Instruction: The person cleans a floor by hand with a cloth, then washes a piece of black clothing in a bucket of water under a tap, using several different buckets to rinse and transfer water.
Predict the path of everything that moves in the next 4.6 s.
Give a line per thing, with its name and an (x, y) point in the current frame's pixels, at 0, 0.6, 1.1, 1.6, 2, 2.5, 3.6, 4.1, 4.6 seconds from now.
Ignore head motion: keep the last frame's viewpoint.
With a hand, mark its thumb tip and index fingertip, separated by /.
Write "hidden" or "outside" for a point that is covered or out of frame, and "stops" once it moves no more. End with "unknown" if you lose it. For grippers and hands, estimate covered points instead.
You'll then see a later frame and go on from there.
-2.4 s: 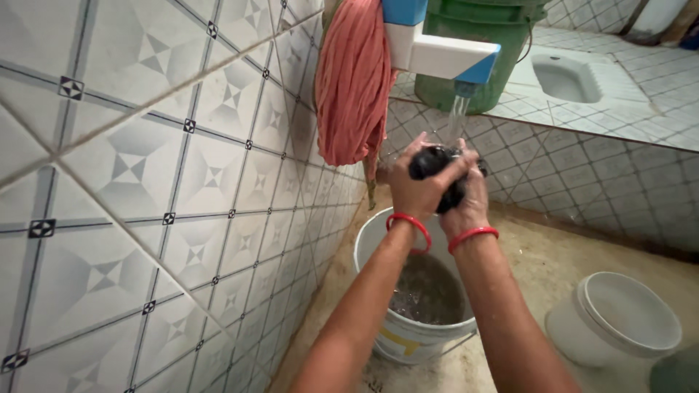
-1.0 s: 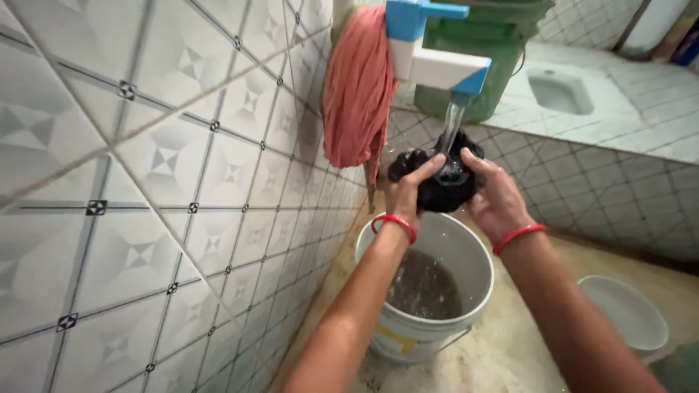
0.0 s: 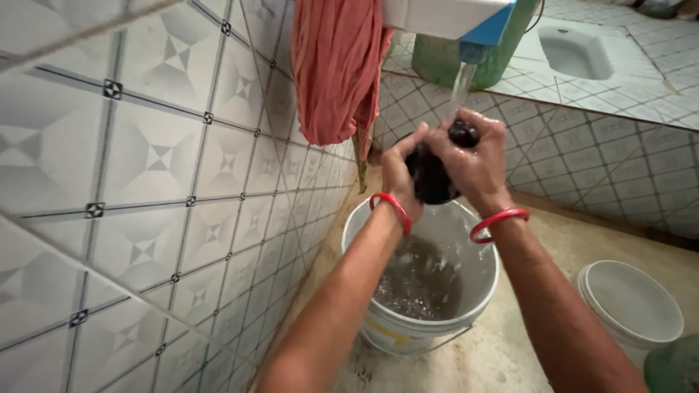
black garment: (434, 172) (421, 175) (409, 166) (418, 146) (447, 174) (481, 157) (452, 174) (460, 147) (499, 153)
left hand: (417, 125)/(438, 132) (412, 142)/(432, 146) (396, 144)/(413, 143) (386, 139)/(399, 121) (414, 168)/(432, 152) (454, 148)/(446, 141) (426, 110)/(426, 83) (401, 151)/(393, 122) (475, 231)/(464, 202)
right hand: (435, 134)/(445, 132) (406, 173)/(420, 159) (422, 137)/(432, 139) (464, 140)/(446, 150) (459, 136)/(448, 134) (511, 104)/(493, 64) (506, 185)/(516, 129) (501, 159)/(500, 121) (541, 101)/(537, 69)

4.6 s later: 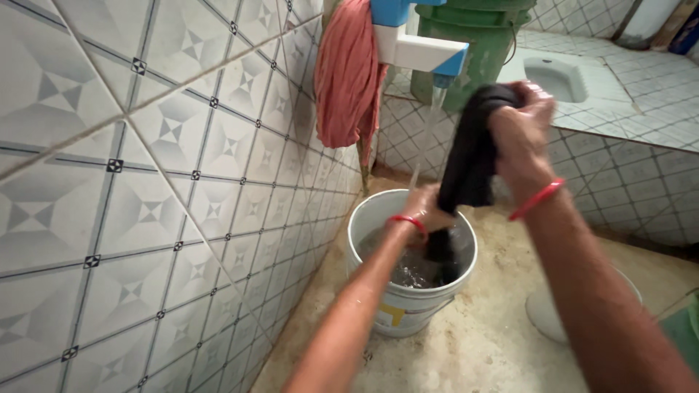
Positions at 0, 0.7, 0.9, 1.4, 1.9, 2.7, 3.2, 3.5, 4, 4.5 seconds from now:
black garment: (472, 155) (448, 157) (439, 164) (429, 196) (430, 194) (408, 121) (444, 151) (400, 148) (405, 142) (391, 152)
left hand: (458, 222)/(451, 199) (424, 153)/(422, 129) (428, 200)/(410, 156) (432, 153)/(439, 156) (450, 162)/(463, 192) (449, 130)/(421, 134) (481, 156)/(467, 144) (433, 133)/(422, 139) (441, 162)/(430, 156) (428, 151)/(396, 147)
right hand: (495, 114)/(491, 92) (457, 173)/(450, 143) (445, 142)/(449, 107) (469, 123)/(453, 125) (456, 125)/(450, 113) (406, 130)/(425, 99) (495, 147)/(462, 150) (485, 138)/(446, 146) (452, 158)/(440, 158) (455, 157)/(407, 156)

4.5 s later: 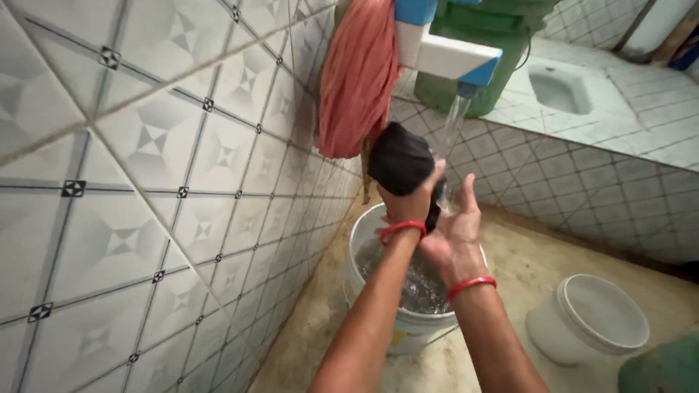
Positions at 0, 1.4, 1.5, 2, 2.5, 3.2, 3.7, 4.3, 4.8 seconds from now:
black garment: (402, 164) outside outside outside stops
white bucket with yellow label: (415, 284) (415, 284) (415, 284) (415, 284) (415, 284) (414, 279) (437, 241) (443, 235) (444, 233)
blue tap handle: (415, 10) (415, 10) (415, 10) (415, 10) (415, 10) outside (408, 5) stops
left hand: (440, 163)/(404, 155) outside outside outside/(643, 243) outside outside/(399, 3) (421, 255)/(416, 212) (432, 266)/(418, 229) (431, 266)/(416, 229)
right hand: (471, 173)/(416, 167) outside outside outside (375, 239)/(377, 226) (369, 289)/(389, 296) (433, 166)/(441, 185) (450, 187)/(481, 181) (446, 184)/(474, 174)

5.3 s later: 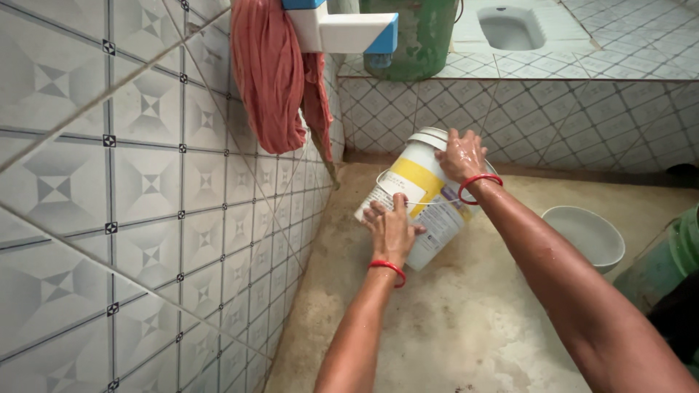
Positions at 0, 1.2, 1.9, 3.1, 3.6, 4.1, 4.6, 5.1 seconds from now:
white bucket with yellow label: (424, 199) (440, 203) (491, 187) (469, 139) (399, 214) (433, 256) (405, 230) (407, 222)
blue tap handle: (303, 4) (303, 4) (303, 4) (303, 4) (303, 4) outside outside outside
left hand: (422, 224)/(399, 199) (445, 232)/(425, 199) (371, 282)/(323, 248) (410, 64)/(395, 43) (409, 12)/(350, 19) (312, 26)/(293, 1) outside (377, 147)/(357, 149)
right hand: (437, 155)/(450, 137) (468, 164)/(485, 154) (532, 168)/(557, 166) (511, 145)/(515, 144) (387, 246)/(381, 227) (391, 217)/(400, 215) (358, 251)/(360, 245) (337, 213)/(336, 209)

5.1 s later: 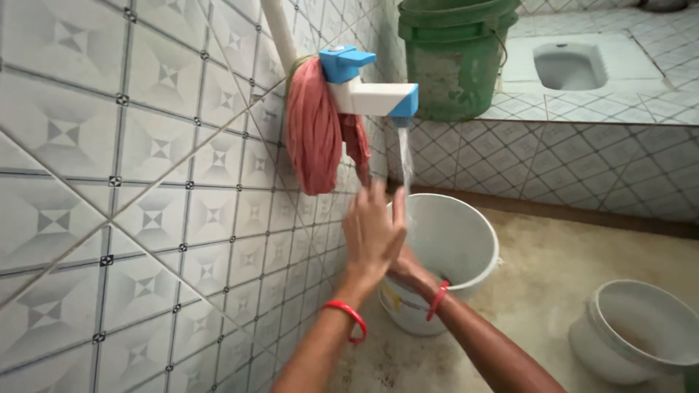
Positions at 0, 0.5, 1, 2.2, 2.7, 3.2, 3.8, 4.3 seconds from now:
white bucket with yellow label: (435, 262) (430, 269) (437, 274) (401, 245) (425, 243) (409, 221) (423, 244) (406, 235)
left hand: (401, 194)/(384, 193) (421, 214)/(434, 211) (414, 219)/(428, 205) (371, 201)/(361, 198) (358, 253)/(368, 250) (407, 242)/(387, 212) (430, 263)/(437, 221) (398, 310)/(357, 276)
right hand: (368, 246)/(369, 241) (389, 279)/(393, 277) (395, 281)/(397, 274) (426, 264)/(425, 260) (411, 267)/(412, 250) (455, 236)/(465, 222) (478, 271)/(455, 268) (447, 234)/(457, 228)

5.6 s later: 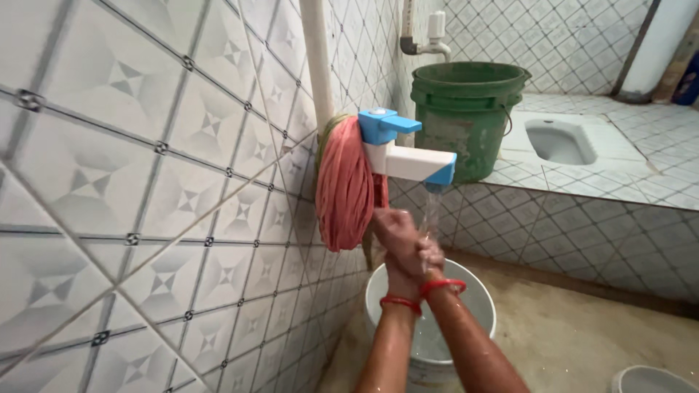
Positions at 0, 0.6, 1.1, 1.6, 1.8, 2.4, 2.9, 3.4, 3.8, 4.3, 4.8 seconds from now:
black garment: hidden hidden outside outside outside outside outside outside (549, 363) (400, 263) (440, 273)
white bucket with yellow label: (430, 325) (426, 331) (413, 305) (442, 326) (439, 323) (458, 327) (465, 359) stops
blue tap handle: (384, 124) (384, 124) (384, 124) (384, 124) (384, 124) (384, 124) (384, 124) (384, 124) (380, 119) (365, 132) (373, 123)
left hand: (401, 228)/(438, 224) (374, 289)/(373, 277) (349, 294)/(349, 297) (360, 321)/(354, 306) (405, 310)/(388, 279) (379, 311)/(354, 299) (429, 341)/(378, 304) (454, 182)/(418, 132) (430, 110)/(415, 125) (389, 102)/(389, 144) (450, 287)/(406, 250)
right hand: (381, 227)/(379, 222) (403, 388)/(405, 359) (430, 361)/(420, 349) (507, 325)/(503, 311) (503, 352)/(485, 339) (446, 311)/(462, 287) (570, 363)/(579, 342) outside (519, 250)/(509, 212) (411, 203)/(407, 192) (473, 212)/(467, 202)

